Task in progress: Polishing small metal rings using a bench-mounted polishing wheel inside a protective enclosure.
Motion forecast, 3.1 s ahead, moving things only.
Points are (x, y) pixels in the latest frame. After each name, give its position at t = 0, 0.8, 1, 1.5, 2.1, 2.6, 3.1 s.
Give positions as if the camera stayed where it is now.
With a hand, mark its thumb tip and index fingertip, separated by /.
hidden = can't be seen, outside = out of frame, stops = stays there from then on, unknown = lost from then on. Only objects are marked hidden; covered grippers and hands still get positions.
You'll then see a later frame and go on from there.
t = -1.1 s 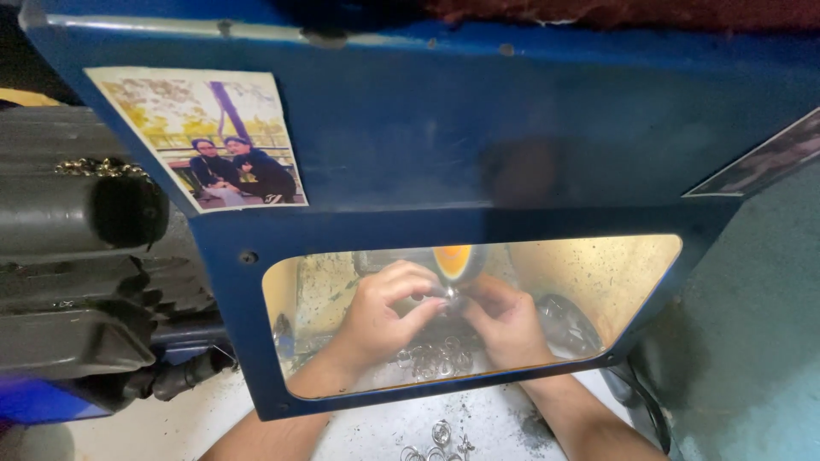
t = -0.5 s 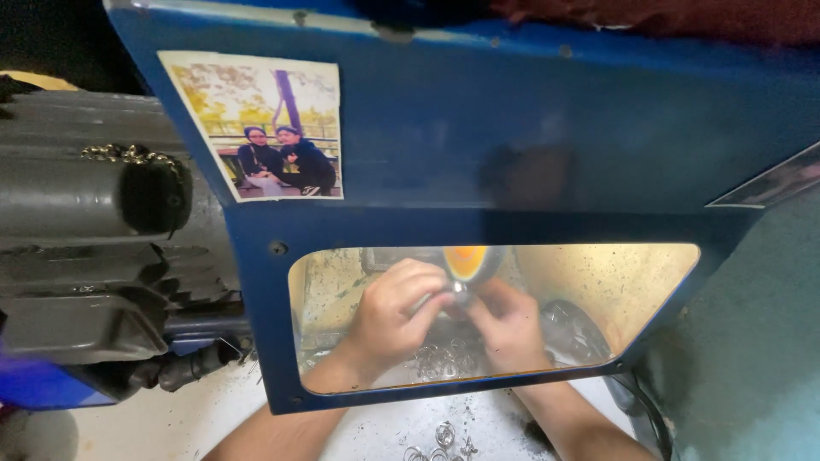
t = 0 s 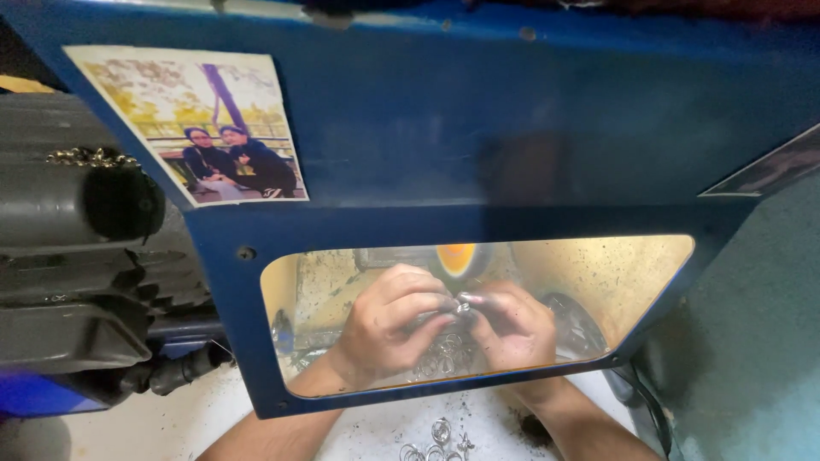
small silver metal ring: (463, 305) (450, 282) (447, 277) (463, 304) (457, 292) (447, 287) (464, 316)
left hand: (457, 316)/(451, 303) (446, 284)/(447, 282) (439, 281)/(443, 279) (453, 305)/(451, 298) (448, 288)/(456, 294) (438, 276)/(447, 285) (449, 313)/(452, 307)
right hand: (463, 313)/(466, 298) (452, 280)/(446, 279) (451, 278)/(445, 276) (466, 313)/(469, 301) (455, 299)/(463, 288) (444, 289)/(450, 287) (463, 326)/(469, 318)

